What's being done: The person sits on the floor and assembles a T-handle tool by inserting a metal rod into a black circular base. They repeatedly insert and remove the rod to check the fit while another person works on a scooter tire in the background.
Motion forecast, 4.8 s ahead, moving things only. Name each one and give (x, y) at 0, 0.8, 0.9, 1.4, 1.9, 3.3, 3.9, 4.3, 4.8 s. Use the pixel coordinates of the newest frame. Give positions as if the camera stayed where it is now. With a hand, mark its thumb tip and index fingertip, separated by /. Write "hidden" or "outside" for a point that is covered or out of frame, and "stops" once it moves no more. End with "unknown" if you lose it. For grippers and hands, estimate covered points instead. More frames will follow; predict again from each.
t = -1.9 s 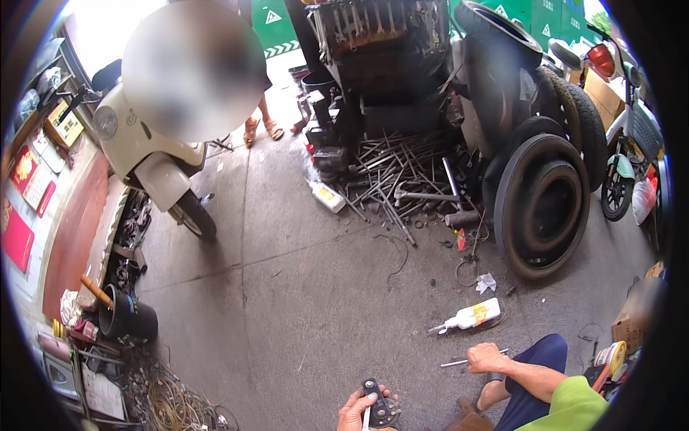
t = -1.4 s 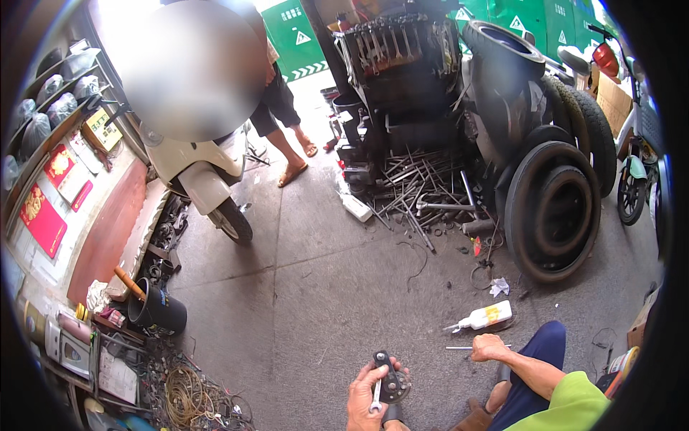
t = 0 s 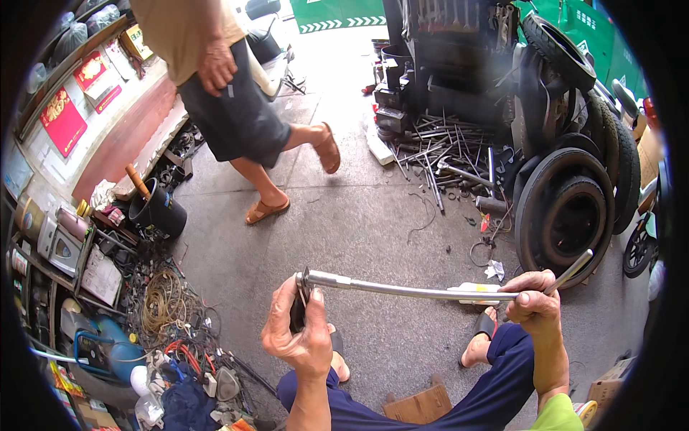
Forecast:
silver T-handle socket wrench: (441, 294) (410, 305) (410, 306) (422, 294) (423, 291) (436, 304) (442, 300) (474, 302) (445, 293)
black round metal bracket: (299, 304) (283, 313) (285, 312) (313, 307) (323, 302) (339, 309) (342, 305) (349, 306) (331, 302)
left hand: (314, 291)/(298, 277) (299, 305)/(281, 293) (302, 300)/(283, 296) (322, 296)/(309, 291) (328, 300)/(317, 289) (349, 304)/(338, 303) (353, 299)/(342, 299) (359, 303)/(347, 303) (338, 293)/(334, 295)
right hand: (524, 297)/(503, 290) (509, 295)/(485, 299) (505, 295)/(476, 302) (515, 291)/(495, 301) (500, 293)/(500, 297) (498, 299)/(507, 304) (501, 295)/(503, 300) (519, 293)/(519, 288) (528, 280)/(533, 261)

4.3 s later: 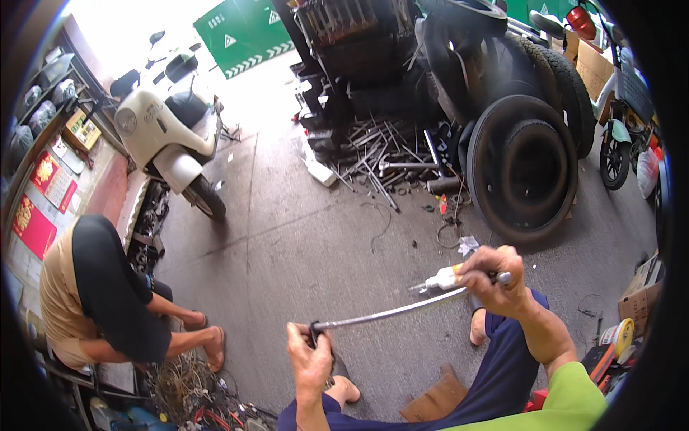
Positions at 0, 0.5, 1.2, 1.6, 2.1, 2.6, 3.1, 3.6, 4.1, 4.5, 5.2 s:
silver T-handle socket wrench: (411, 307) (386, 304) (426, 268) (428, 277) (425, 273) (428, 271) (422, 278) (419, 280) (419, 280) (418, 286) (422, 296)
black round metal bracket: (314, 337) (289, 339) (365, 343) (379, 351) (374, 345) (365, 343) (358, 342) (338, 338) (337, 339) (326, 342) (329, 338)
left hand: (323, 331)/(312, 335) (294, 330)/(290, 333) (357, 323)/(348, 322) (369, 329)/(362, 327) (365, 326)/(354, 326) (358, 324)/(348, 326) (352, 325)/(343, 327) (339, 324)/(330, 328) (344, 325)/(335, 328) (334, 328)/(325, 332) (335, 326)/(326, 330)
right hand: (458, 284)/(461, 276) (463, 268)/(475, 240) (519, 202)/(483, 185) (472, 227)/(459, 224) (462, 231)/(461, 249) (463, 235)/(460, 251) (474, 239)/(462, 242) (460, 238)/(462, 254) (475, 236)/(461, 244) (459, 251)/(461, 269) (458, 255)/(458, 282)

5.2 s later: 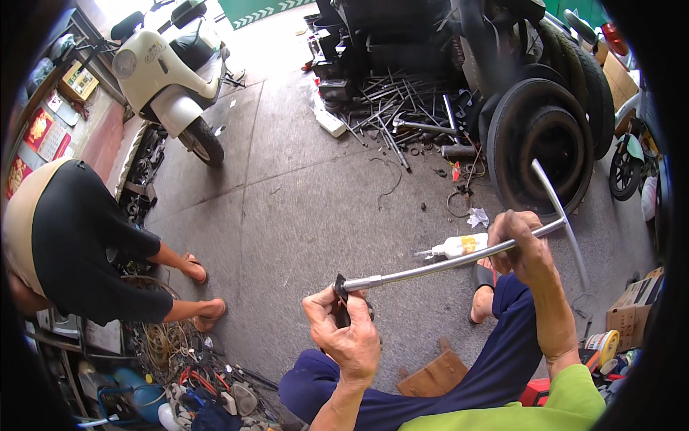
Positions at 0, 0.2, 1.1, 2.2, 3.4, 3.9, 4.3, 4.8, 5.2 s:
silver T-handle socket wrench: (458, 262) (454, 260) (448, 244) (428, 193) (419, 241) (452, 251) (440, 288) (437, 273) (437, 289)
black round metal bracket: (344, 305) (344, 310) (353, 298) (321, 341) (326, 357) (340, 321) (345, 340) (342, 333) (338, 338)
small silver open-end spanner: hidden hidden hidden (341, 362) (327, 378) (343, 345) (344, 360) (341, 355) (342, 363)
left hand: (352, 290)/(341, 294) (350, 293)/(339, 297) (362, 287)/(354, 288) (309, 324)/(301, 327) (316, 335)/(303, 334) (330, 300)/(321, 298) (326, 318)/(318, 315) (324, 311)/(319, 306) (324, 314)/(316, 312)
right hand: (505, 219)/(496, 250) (487, 234)/(493, 254) (495, 220)/(495, 223) (464, 156)/(458, 167) (455, 208)/(443, 215) (506, 226)/(490, 227) (494, 264)/(477, 259) (482, 262)/(467, 257) (467, 283)/(456, 272)

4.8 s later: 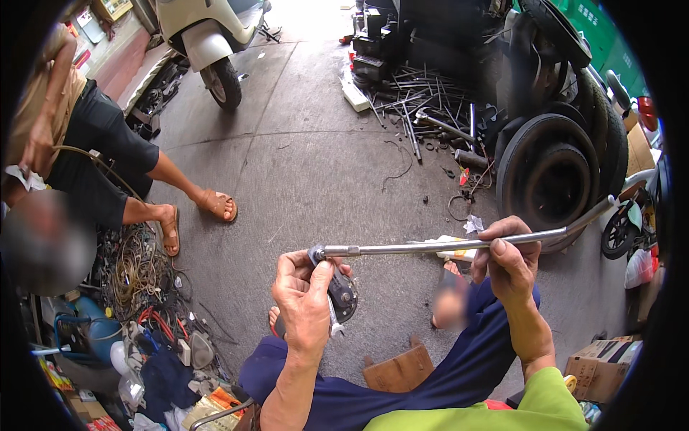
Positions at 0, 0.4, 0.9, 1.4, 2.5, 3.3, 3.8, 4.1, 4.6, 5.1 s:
silver T-handle socket wrench: (452, 246) (452, 259) (436, 269) (443, 253) (453, 238) (449, 241) (437, 245) (430, 238) (436, 245) (434, 243)
black round metal bracket: (339, 291) (332, 296) (321, 302) (339, 305) (345, 300) (345, 293) (312, 289) (308, 288) (311, 288) (311, 282)
small silver open-end spanner: (333, 315) (330, 324) (334, 328) (339, 331) (336, 312) (349, 322) hidden hidden hidden hidden
left hand: (326, 262)/(321, 257) (324, 266)/(315, 263) (313, 271)/(305, 270) (332, 274)/(323, 274) (342, 273)/(331, 268) (339, 264)/(329, 266) (324, 271)/(315, 272) (322, 270)/(312, 271) (321, 273)/(313, 273) (326, 264)/(315, 268)
right hand: (498, 243)/(482, 237) (481, 259)/(472, 248) (468, 277)/(459, 255) (479, 223)/(466, 234) (453, 246)/(445, 231) (471, 240)/(464, 227) (478, 217)/(476, 240) (474, 227)/(455, 222) (471, 227)/(463, 244) (461, 240)/(450, 228)

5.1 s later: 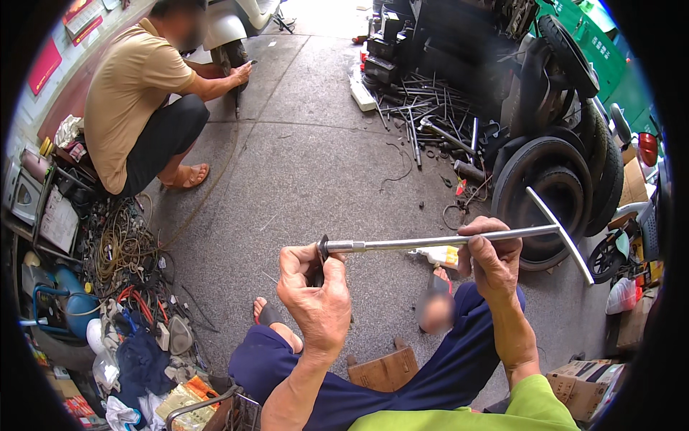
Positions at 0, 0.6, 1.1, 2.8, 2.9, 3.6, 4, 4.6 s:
silver T-handle socket wrench: (447, 240) (456, 237) (459, 237) (555, 308) (557, 307) (545, 291) (553, 300) (561, 299)
black round metal bracket: (319, 269) (337, 271) (354, 291) (356, 321) (356, 320) (361, 323) stops
left hand: (336, 251)/(325, 255) (350, 254)/(340, 258) (355, 264)/(346, 260) (370, 292)/(365, 285) (370, 292)/(365, 285) (376, 296)/(371, 288) (379, 295)/(371, 288) (384, 297)/(374, 291)
right hand: (474, 239)/(463, 228) (476, 230)/(469, 227) (462, 239)/(458, 229) (569, 359)/(601, 257) (573, 358)/(599, 258) (578, 333)/(579, 254) (586, 346)/(586, 267) (603, 300)/(585, 277)

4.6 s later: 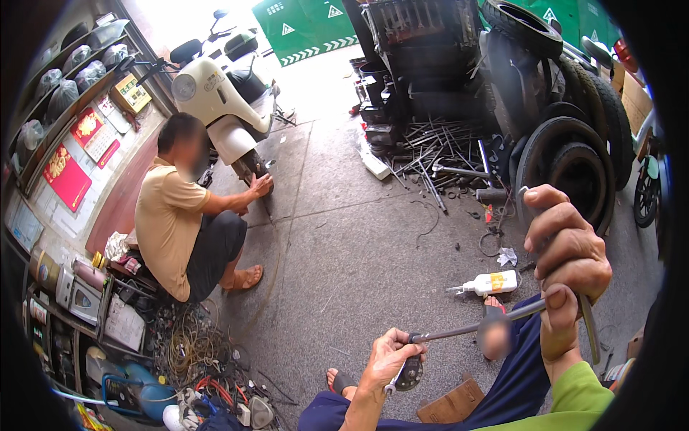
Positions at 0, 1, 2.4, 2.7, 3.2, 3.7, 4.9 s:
silver T-handle socket wrench: (500, 320) (494, 319) (489, 332) (483, 334) (478, 333) (472, 330) (484, 321)
left hand: (419, 344)/(411, 341) (418, 347)/(411, 343) (415, 354)/(416, 346) (416, 353)/(416, 347) (417, 353)/(414, 349) (419, 353)/(416, 350) (429, 347)/(427, 343)
right hand: (536, 313)/(541, 286) (529, 310)/(543, 285) (538, 350)/(551, 299) (530, 354)/(546, 304) (507, 347)/(540, 298) (527, 346)/(535, 288) (538, 325)/(548, 278)

